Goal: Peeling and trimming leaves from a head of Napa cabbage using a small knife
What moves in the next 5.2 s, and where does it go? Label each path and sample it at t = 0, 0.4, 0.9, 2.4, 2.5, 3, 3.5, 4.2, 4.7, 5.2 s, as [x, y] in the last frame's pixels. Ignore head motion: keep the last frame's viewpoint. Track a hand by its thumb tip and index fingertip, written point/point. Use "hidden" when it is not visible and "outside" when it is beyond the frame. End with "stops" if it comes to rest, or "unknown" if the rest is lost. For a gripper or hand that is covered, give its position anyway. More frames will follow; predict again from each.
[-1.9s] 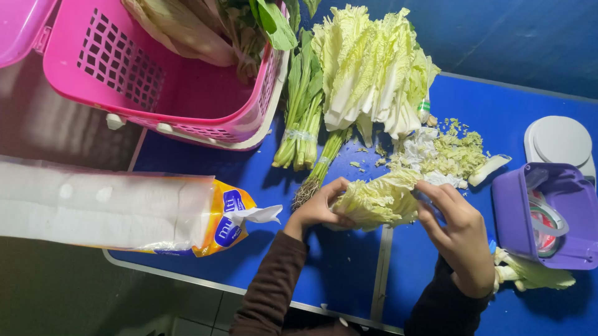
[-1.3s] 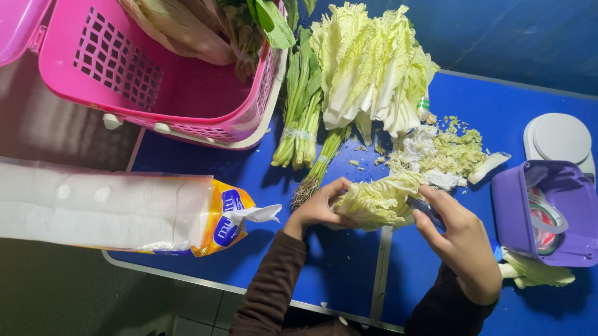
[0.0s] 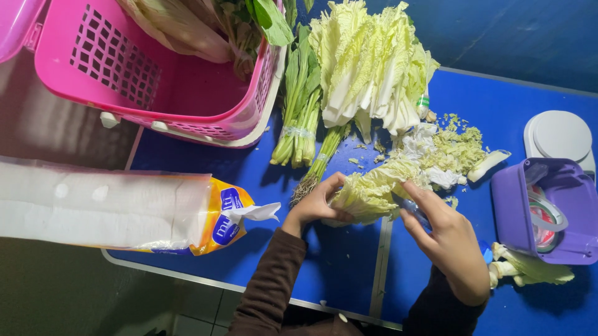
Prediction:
head of Napa cabbage: [374, 192] [374, 192] [375, 191] [365, 172] [363, 170] [358, 167] [354, 172] [348, 165] [341, 161] [348, 160]
small blue-handled knife: [414, 210] [416, 210] [474, 194] [342, 248] [339, 243] [323, 235] [406, 188] [387, 191] [385, 188] [392, 185]
left hand: [351, 220]/[350, 192] [354, 220]/[349, 192] [351, 218]/[348, 191] [343, 202]/[341, 167] [342, 198]/[336, 164] [350, 195]/[338, 170] [344, 189]/[335, 162] [340, 192]/[346, 176] [331, 189]/[338, 162] [350, 198]/[338, 174]
right hand: [403, 214]/[401, 184] [403, 209]/[398, 188] [466, 182]/[493, 150] [332, 253]/[324, 211] [327, 248]/[320, 207] [315, 237]/[308, 205] [386, 177]/[392, 170] [366, 189]/[378, 183] [356, 188]/[370, 166] [372, 178]/[385, 159]

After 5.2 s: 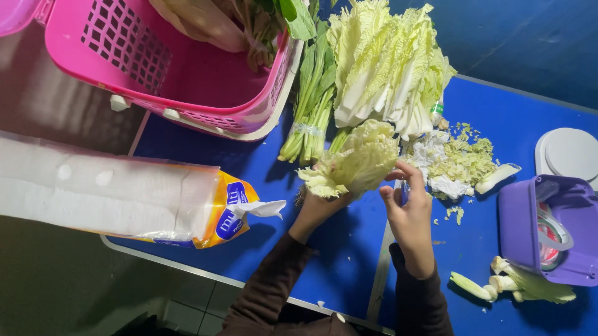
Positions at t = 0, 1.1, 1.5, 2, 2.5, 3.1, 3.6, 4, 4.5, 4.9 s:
head of Napa cabbage: [357, 162] [366, 158] [354, 171] [363, 177] [373, 186] [375, 189] [372, 187] [370, 187] [365, 187] [360, 186]
small blue-handled knife: [403, 191] [388, 226] [375, 242] [381, 251] [446, 224] [432, 223] [457, 201] [459, 198] [412, 216] [409, 218]
left hand: [358, 201]/[346, 176] [355, 177]/[317, 137] [370, 199]/[317, 155] [374, 203]/[318, 163] [375, 212]/[333, 170] [375, 212]/[340, 169] [370, 209]/[335, 169] [369, 210]/[330, 172] [376, 214]/[328, 166] [360, 216]/[315, 164]
right hand: [383, 183]/[397, 164] [389, 184]/[388, 180] [372, 206]/[385, 190] [402, 209]/[399, 220] [443, 234]/[448, 194] [436, 215]/[414, 192] [463, 205]/[456, 179] [466, 200]/[472, 191] [383, 205]/[397, 183] [376, 202]/[389, 198]

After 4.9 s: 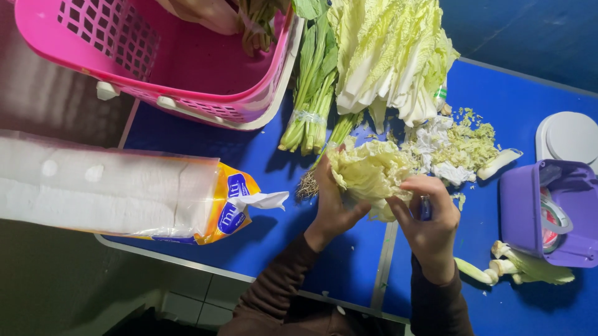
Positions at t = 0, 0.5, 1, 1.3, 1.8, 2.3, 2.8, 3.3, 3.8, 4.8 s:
head of Napa cabbage: [371, 174] [377, 175] [372, 169] [364, 159] [360, 164] [369, 166] [375, 182] [370, 205] [370, 211] [371, 211]
small blue-handled knife: [424, 207] [426, 212] [419, 218] [389, 232] [375, 243] [399, 225] [461, 163] hidden hidden [399, 176]
left hand: [370, 205]/[322, 151] [366, 206]/[353, 157] [367, 197]/[355, 158] [365, 191]/[355, 164] [360, 192]/[356, 162] [357, 199]/[354, 166] [355, 204]/[356, 161] [350, 213]/[352, 179] [356, 217]/[358, 185] [347, 214]/[356, 179]
right hand: [389, 190]/[403, 186] [396, 195]/[410, 199] [384, 205]/[399, 197] [363, 217]/[370, 212] [347, 239]/[345, 211] [371, 217]/[373, 189] [448, 166]/[473, 145] [415, 170]/[386, 154] [380, 174]/[363, 147] [399, 149]/[387, 127]

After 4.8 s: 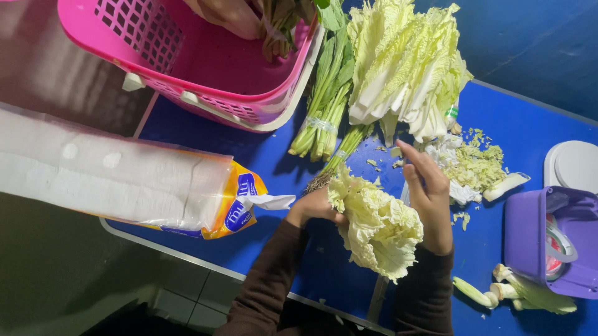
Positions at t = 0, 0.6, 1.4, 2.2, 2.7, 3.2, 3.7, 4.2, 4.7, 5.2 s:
head of Napa cabbage: [376, 222] [371, 218] [378, 202] [395, 204] [386, 187] [385, 188] [386, 189] [390, 188] [390, 192] [390, 196]
small blue-handled knife: [407, 189] [484, 164] [442, 214] [449, 208] [442, 202] [427, 192] [429, 197] [422, 178] stops
left hand: [351, 222]/[363, 189] [343, 220]/[354, 176] [356, 217]/[354, 164] [412, 185]/[418, 148] [404, 190]/[406, 145] [391, 181]/[397, 149] [400, 186]/[403, 158] [395, 187]/[413, 153] [398, 193]/[416, 157] [402, 190]/[412, 175]
right hand: [409, 162]/[400, 140] [487, 163]/[499, 143] [406, 217]/[414, 190] [411, 205]/[419, 181] [411, 199]/[415, 178] [432, 204]/[424, 153] [416, 187]/[409, 162] [426, 183]/[423, 152] [422, 182]/[416, 154] [423, 180]/[416, 155]

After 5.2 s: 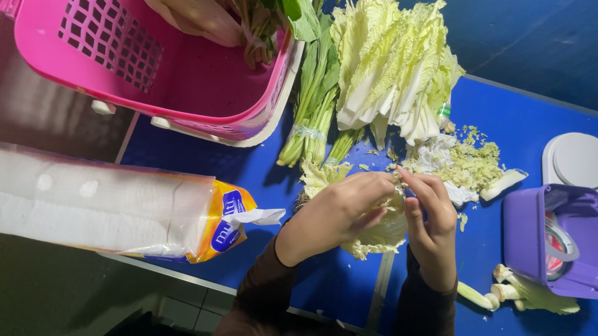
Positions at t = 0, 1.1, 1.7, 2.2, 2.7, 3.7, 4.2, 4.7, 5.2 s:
head of Napa cabbage: [376, 217] [377, 220] [378, 220] [378, 221] [378, 216] [368, 202] [371, 205] [371, 211] [364, 202]
small blue-handled knife: [406, 191] [407, 192] [413, 195] [412, 194] [476, 185] [406, 197] [407, 193] [407, 190] [470, 172]
left hand: [387, 210]/[396, 195] [381, 212]/[397, 192] [379, 213]/[397, 185] [381, 218]/[390, 199] [380, 216]/[390, 191] [384, 202]/[381, 157] [376, 201]/[386, 166] [368, 204]/[383, 189] [359, 188]/[364, 175]
right hand: [409, 198]/[402, 170] [410, 201]/[403, 171] [409, 193]/[409, 169] [412, 200]/[406, 169] [482, 177]/[544, 160] [401, 203]/[394, 174] [416, 192]/[401, 178] [418, 193]/[404, 171] [475, 175]/[528, 152]

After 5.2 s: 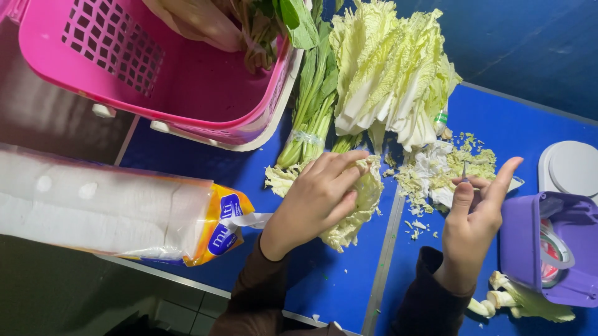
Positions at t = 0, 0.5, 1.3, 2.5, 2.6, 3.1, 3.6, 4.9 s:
head of Napa cabbage: [360, 205] [370, 210] [378, 209] [385, 206] [384, 207] [379, 205] stops
small blue-handled knife: [464, 177] [401, 202] [427, 196] [424, 180] [425, 181] [445, 174] [444, 177] [404, 189]
left hand: [355, 192]/[360, 179] [384, 206]/[384, 179] [379, 205]/[386, 182] [385, 204]/[396, 172] [385, 205]/[395, 172] [377, 199]/[386, 167] [379, 203]/[389, 170] [374, 199]/[386, 158]
right hand: [469, 181]/[521, 159] [397, 207]/[398, 175] [441, 187]/[431, 173] [427, 187]/[423, 171] [431, 188]/[424, 173] [450, 174]/[470, 155] [450, 180]/[450, 175] [408, 189]/[397, 171]

